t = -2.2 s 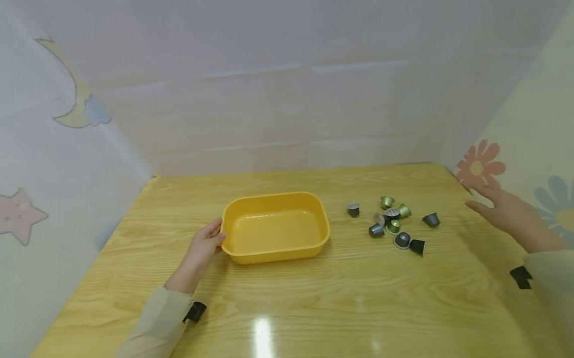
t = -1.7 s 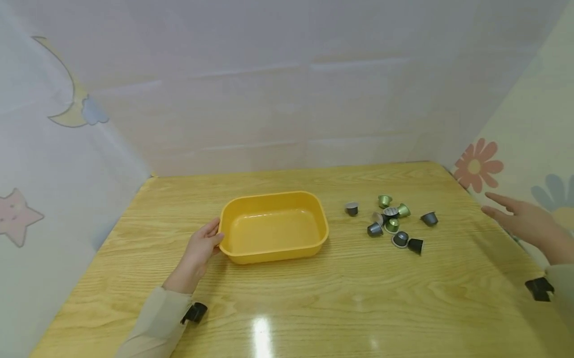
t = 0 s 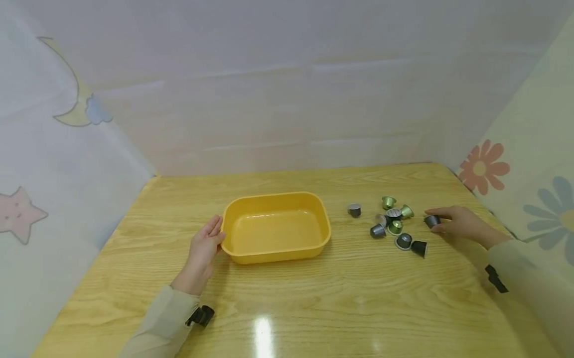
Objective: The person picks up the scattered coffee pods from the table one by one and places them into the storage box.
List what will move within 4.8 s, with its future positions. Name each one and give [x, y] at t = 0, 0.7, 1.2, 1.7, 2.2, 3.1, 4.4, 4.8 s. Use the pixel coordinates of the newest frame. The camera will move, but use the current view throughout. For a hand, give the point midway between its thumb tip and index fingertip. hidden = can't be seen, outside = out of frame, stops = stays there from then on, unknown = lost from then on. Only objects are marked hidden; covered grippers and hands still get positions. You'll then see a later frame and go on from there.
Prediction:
blue-gray coffee pod: [432, 221] [435, 211] [428, 206] [409, 199] [395, 193] [378, 188] [353, 180] [341, 180]
right hand: [435, 221] [440, 209] [431, 203] [414, 196] [399, 190] [382, 187] [356, 178] [344, 179]

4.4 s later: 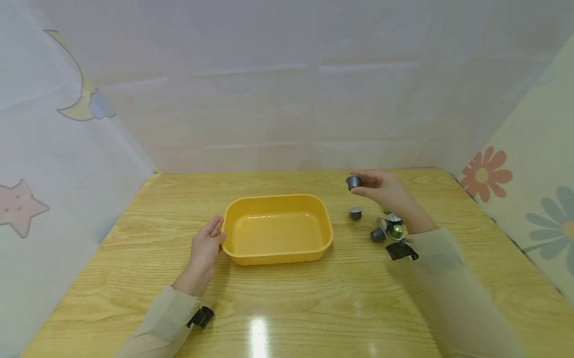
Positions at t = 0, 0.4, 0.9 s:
blue-gray coffee pod: [354, 182] [343, 182] [322, 185]
right hand: [358, 181] [345, 181] [325, 184]

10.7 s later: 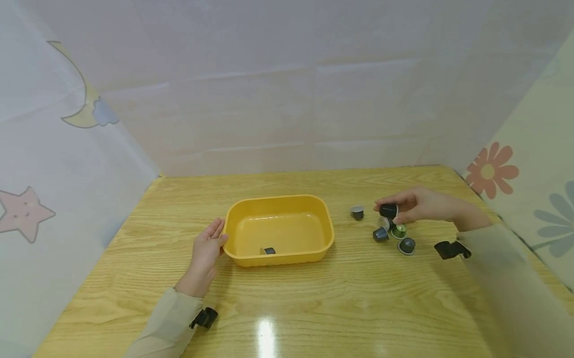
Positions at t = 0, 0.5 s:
black coffee pod: [388, 211] [377, 209]

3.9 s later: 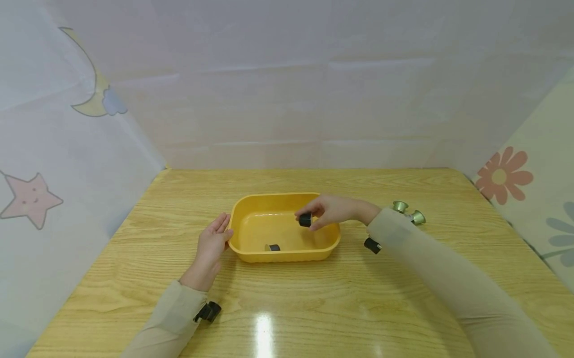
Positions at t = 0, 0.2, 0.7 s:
black coffee pod: [305, 220] [304, 227] [314, 238]
right hand: [308, 223] [308, 223] [325, 215]

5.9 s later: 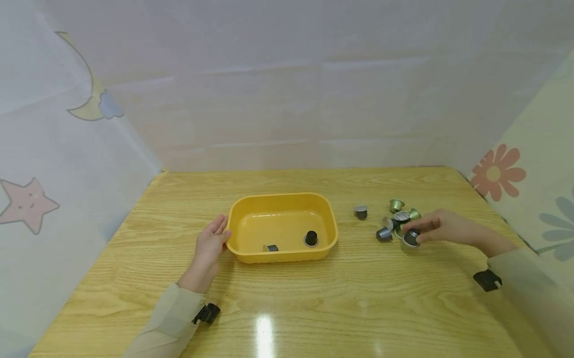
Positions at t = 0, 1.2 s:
dark gray coffee pod: [411, 238] [382, 213]
right hand: [416, 234] [385, 208]

